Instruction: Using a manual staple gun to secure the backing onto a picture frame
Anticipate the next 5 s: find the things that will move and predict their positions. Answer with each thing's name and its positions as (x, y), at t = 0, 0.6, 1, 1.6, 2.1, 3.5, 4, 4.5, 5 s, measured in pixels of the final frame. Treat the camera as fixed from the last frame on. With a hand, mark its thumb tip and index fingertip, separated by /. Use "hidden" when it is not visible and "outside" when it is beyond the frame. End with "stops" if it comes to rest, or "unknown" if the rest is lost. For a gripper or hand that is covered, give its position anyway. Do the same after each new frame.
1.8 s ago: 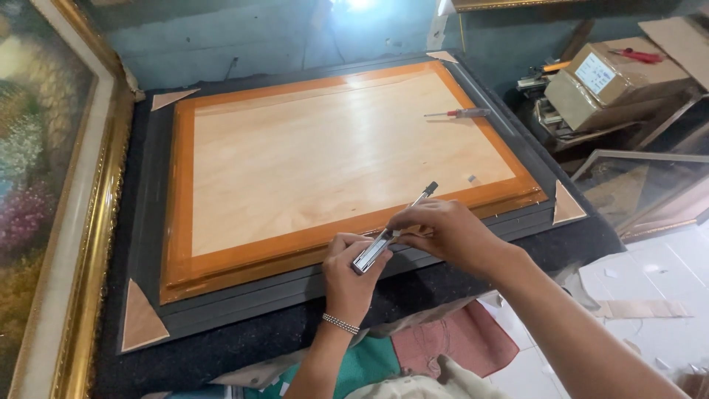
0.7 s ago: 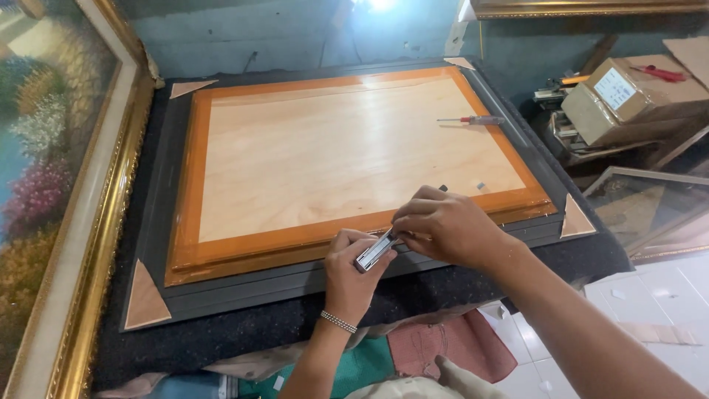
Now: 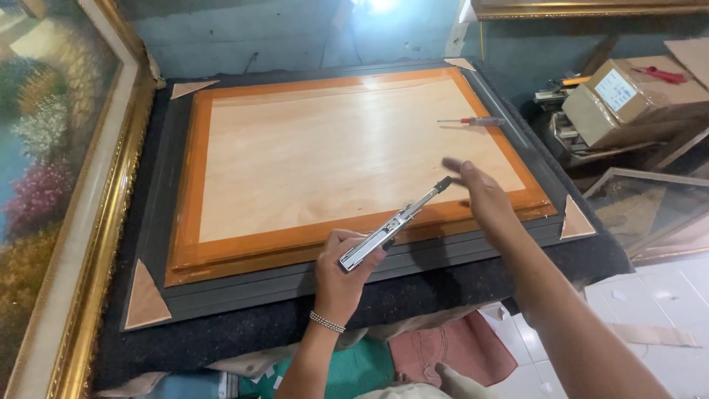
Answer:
silver staple gun with yellow and black handle: (371, 243) (379, 240) (330, 264) (352, 255) (348, 252) (343, 271) (266, 268) (263, 267) (257, 269)
left hand: (386, 252)/(376, 244) (381, 255)/(373, 249) (316, 237)/(328, 247) (340, 292)/(325, 255) (339, 288)/(327, 255) (307, 299)/(306, 269) (255, 308)/(238, 273) stops
right hand: (463, 161)/(440, 161) (415, 209)/(389, 225) (331, 300)/(329, 253) (345, 266)/(357, 257) (339, 259)/(361, 256) (346, 283)/(361, 283) (256, 275)/(279, 272) (251, 277)/(279, 267) (252, 281)/(279, 268)

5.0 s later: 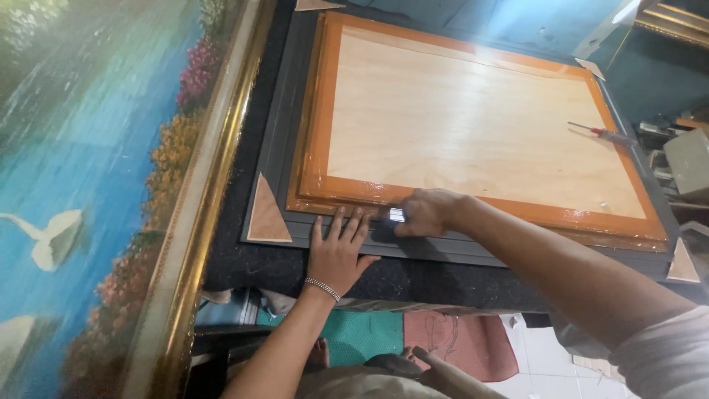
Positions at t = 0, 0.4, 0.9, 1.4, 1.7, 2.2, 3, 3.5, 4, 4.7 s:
silver staple gun with yellow and black handle: (393, 218) (394, 217) (438, 230) (338, 217) (314, 208) (309, 207) (373, 215) (413, 243) (528, 271) (700, 345)
left hand: (378, 256)/(368, 218) (379, 257)/(369, 218) (378, 257)/(381, 223) (307, 254)/(282, 208) (307, 253)/(281, 208) (309, 252)/(281, 211) (309, 254)/(283, 209) (326, 262)/(309, 239) (457, 241)/(431, 270) (662, 281)/(648, 281)
right hand: (392, 230)/(412, 225) (389, 233)/(406, 223) (422, 235)/(431, 238) (313, 231)/(340, 236) (293, 219)/(321, 222) (290, 212)/(323, 213) (356, 193)/(367, 211) (426, 231)/(405, 232) (543, 267)/(518, 255) outside/(684, 326)

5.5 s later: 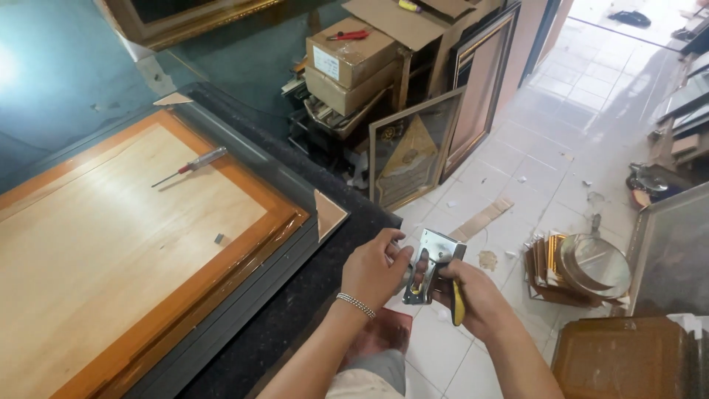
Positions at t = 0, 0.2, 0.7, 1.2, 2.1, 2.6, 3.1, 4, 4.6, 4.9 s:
silver staple gun with yellow and black handle: (434, 267) (430, 229) (348, 174) (341, 165) (370, 130) (350, 128) (350, 117) (359, 111) (335, 98) (298, 80)
left hand: (408, 249)/(402, 240) (410, 221)/(406, 214) (296, 235)/(289, 229) (290, 247)/(288, 242) (371, 185)/(365, 181) (387, 178)/(357, 168) (373, 158)/(373, 158) (382, 170)/(381, 168) (347, 138)/(348, 143) (320, 130)/(313, 131)
right hand: (441, 271)/(427, 261) (432, 230)/(426, 228) (342, 170)/(339, 177) (338, 161)/(333, 169) (368, 122)/(363, 136) (349, 121)/(340, 134) (347, 112)/(342, 122) (358, 107)/(355, 120) (338, 97)/(332, 103) (305, 83)/(297, 86)

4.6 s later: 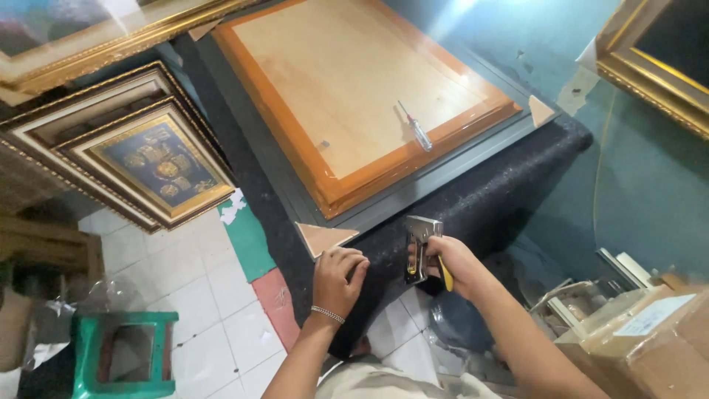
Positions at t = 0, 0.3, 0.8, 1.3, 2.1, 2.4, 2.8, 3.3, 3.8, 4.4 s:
silver staple gun with yellow and black handle: (423, 248) (460, 202) (526, 140) (543, 102) (534, 96) (533, 97) (529, 96) (560, 86) (512, 107) (487, 121)
left hand: (368, 259)/(365, 262) (391, 230)/(392, 222) (438, 209)/(429, 174) (504, 163)/(500, 131) (506, 154)/(506, 127) (506, 153)/(507, 127) (502, 154)/(505, 129) (499, 154)/(503, 129) (466, 180)/(470, 150) (461, 180)/(467, 151)
right hand: (420, 251)/(416, 243) (453, 209)/(452, 200) (527, 143)/(526, 153) (549, 108)/(549, 105) (533, 101)/(543, 95) (535, 101)/(543, 96) (533, 102)/(543, 96) (549, 87)/(570, 100) (509, 113)/(519, 112) (491, 126)/(497, 122)

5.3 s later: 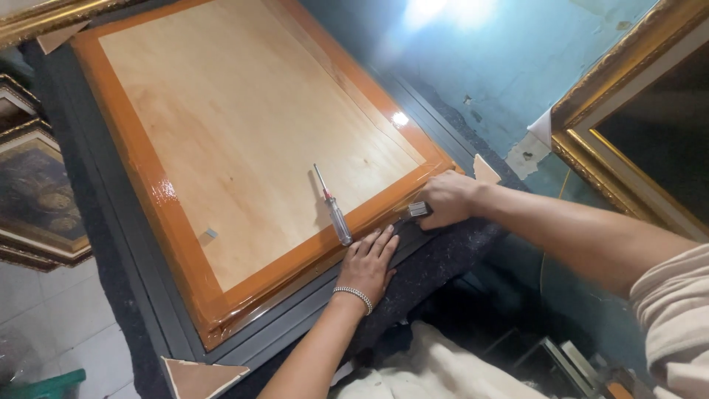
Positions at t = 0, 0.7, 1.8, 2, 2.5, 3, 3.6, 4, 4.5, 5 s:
silver staple gun with yellow and black handle: (419, 211) (410, 239) (357, 252) (357, 253) (366, 254) (341, 278) (256, 323) (248, 329) (250, 333) (247, 326)
left hand: (393, 274)/(397, 239) (361, 300)/(362, 257) (328, 320)/(326, 288) (329, 321)/(327, 288) (327, 322)/(327, 287) (296, 347)/(294, 303) (231, 394)/(206, 360) (230, 394)/(208, 357) (232, 395)/(207, 360) (231, 394)/(205, 362)
right hand: (423, 224)/(433, 214) (424, 262)/(423, 252) (350, 272)/(363, 260) (349, 272)/(362, 260) (364, 281)/(373, 261) (336, 309)/(342, 297) (224, 369)/(249, 341) (217, 371)/(244, 348) (218, 379)/(242, 346) (210, 385)/(246, 351)

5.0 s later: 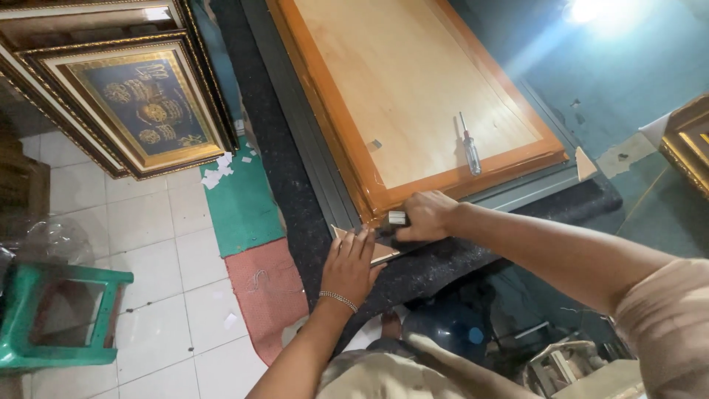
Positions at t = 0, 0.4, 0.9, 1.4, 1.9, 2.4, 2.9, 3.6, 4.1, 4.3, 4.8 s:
silver staple gun with yellow and black handle: (397, 219) (450, 207) (389, 163) stops
left hand: (386, 264)/(373, 232) (385, 263)/(382, 226) (396, 265)/(383, 236) (446, 233)/(445, 215) (484, 234)/(480, 200) (516, 212)/(523, 182) (518, 210)/(522, 183) (554, 210)/(558, 177) stops
right hand: (396, 239)/(414, 228) (444, 221)/(456, 213) (395, 183)/(385, 151) (484, 193)/(487, 190) (498, 192)/(497, 188) (523, 174)/(524, 172) (536, 155)/(536, 162) (568, 158)/(568, 159) (559, 161)/(561, 167) (563, 162)/(562, 166) (569, 156)/(569, 158)

